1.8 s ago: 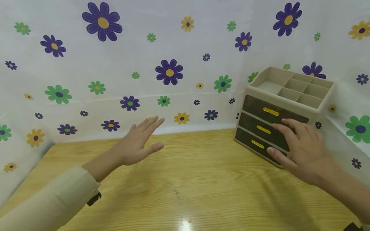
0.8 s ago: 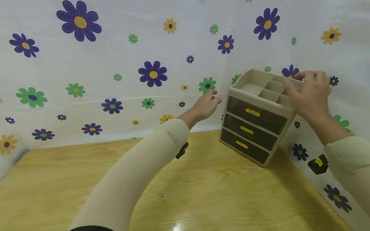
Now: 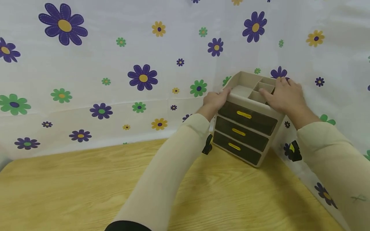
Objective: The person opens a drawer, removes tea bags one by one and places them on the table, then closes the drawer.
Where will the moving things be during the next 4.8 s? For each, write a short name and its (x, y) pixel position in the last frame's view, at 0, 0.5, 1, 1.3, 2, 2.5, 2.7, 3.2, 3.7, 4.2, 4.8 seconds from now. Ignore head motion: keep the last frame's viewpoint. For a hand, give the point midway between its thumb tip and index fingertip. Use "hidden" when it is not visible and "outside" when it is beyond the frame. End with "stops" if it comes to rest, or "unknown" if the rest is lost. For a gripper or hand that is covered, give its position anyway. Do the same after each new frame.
beige desktop drawer organizer: (249, 117) (246, 119) (231, 120) (217, 119) (184, 122) (161, 123) (158, 122) (154, 120) stops
translucent drawer with yellow handle: (245, 116) (244, 119) (231, 120) (217, 122) (183, 126) (160, 127) (158, 127) (154, 124) (152, 121) stops
left hand: (215, 94) (210, 96) (197, 98) (183, 100) (148, 109) (123, 108) (120, 107) (115, 104) (115, 101) stops
right hand: (259, 84) (254, 85) (237, 85) (221, 85) (183, 87) (159, 87) (157, 86) (154, 85) unknown

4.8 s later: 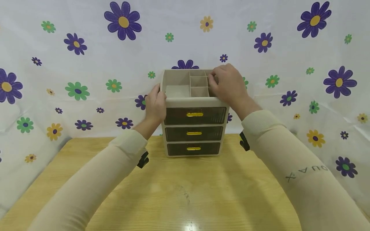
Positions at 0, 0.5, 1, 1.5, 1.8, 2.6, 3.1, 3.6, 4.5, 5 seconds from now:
translucent drawer with yellow handle: (195, 116) (195, 116) (195, 116) (194, 116) (194, 116) (194, 116) (194, 116) (194, 117) (194, 121) (195, 126)
left hand: (161, 93) (158, 98) (160, 101) (161, 100) (162, 100) (160, 98) stops
right hand: (204, 80) (202, 97) (196, 120) (190, 117) (186, 114) (183, 113) (183, 113) (183, 113) (185, 123) (188, 129)

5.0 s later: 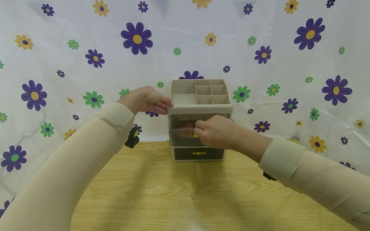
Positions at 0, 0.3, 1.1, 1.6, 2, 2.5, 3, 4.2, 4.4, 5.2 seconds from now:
translucent drawer with yellow handle: (201, 130) (201, 133) (203, 138) stops
beige and black tea bag: hidden hidden (210, 135) (210, 135) (210, 135) (209, 135) (210, 134) (218, 128) (218, 123) (240, 105)
right hand: (194, 133) (194, 136) (196, 146) (200, 129) (202, 129) (200, 133) (202, 134) (209, 120) (210, 115) (231, 98)

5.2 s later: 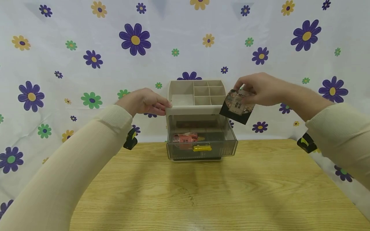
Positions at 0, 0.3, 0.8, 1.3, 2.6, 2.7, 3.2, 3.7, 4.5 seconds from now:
beige and black tea bag: (238, 106) (247, 107) (262, 120) (260, 154) (251, 166) (251, 166) (249, 162) (245, 151) (243, 145)
right hand: (229, 99) (238, 99) (249, 111) (244, 144) (246, 169) (245, 172) (243, 170) (238, 160) (235, 149)

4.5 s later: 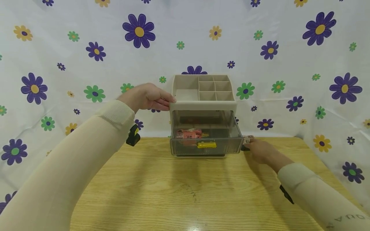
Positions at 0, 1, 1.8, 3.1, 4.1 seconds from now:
red and black tea bag: (190, 136) (190, 136) (189, 136) (218, 101) (273, 102)
right hand: (240, 147) (229, 94) (183, 130) (213, 96) (268, 97)

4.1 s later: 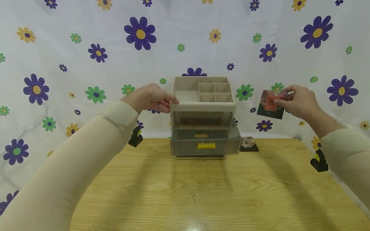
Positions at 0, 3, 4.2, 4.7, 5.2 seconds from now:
red and black tea bag: (272, 104) (266, 146) stops
right hand: (267, 98) (258, 153) (259, 145) (245, 124) (217, 127)

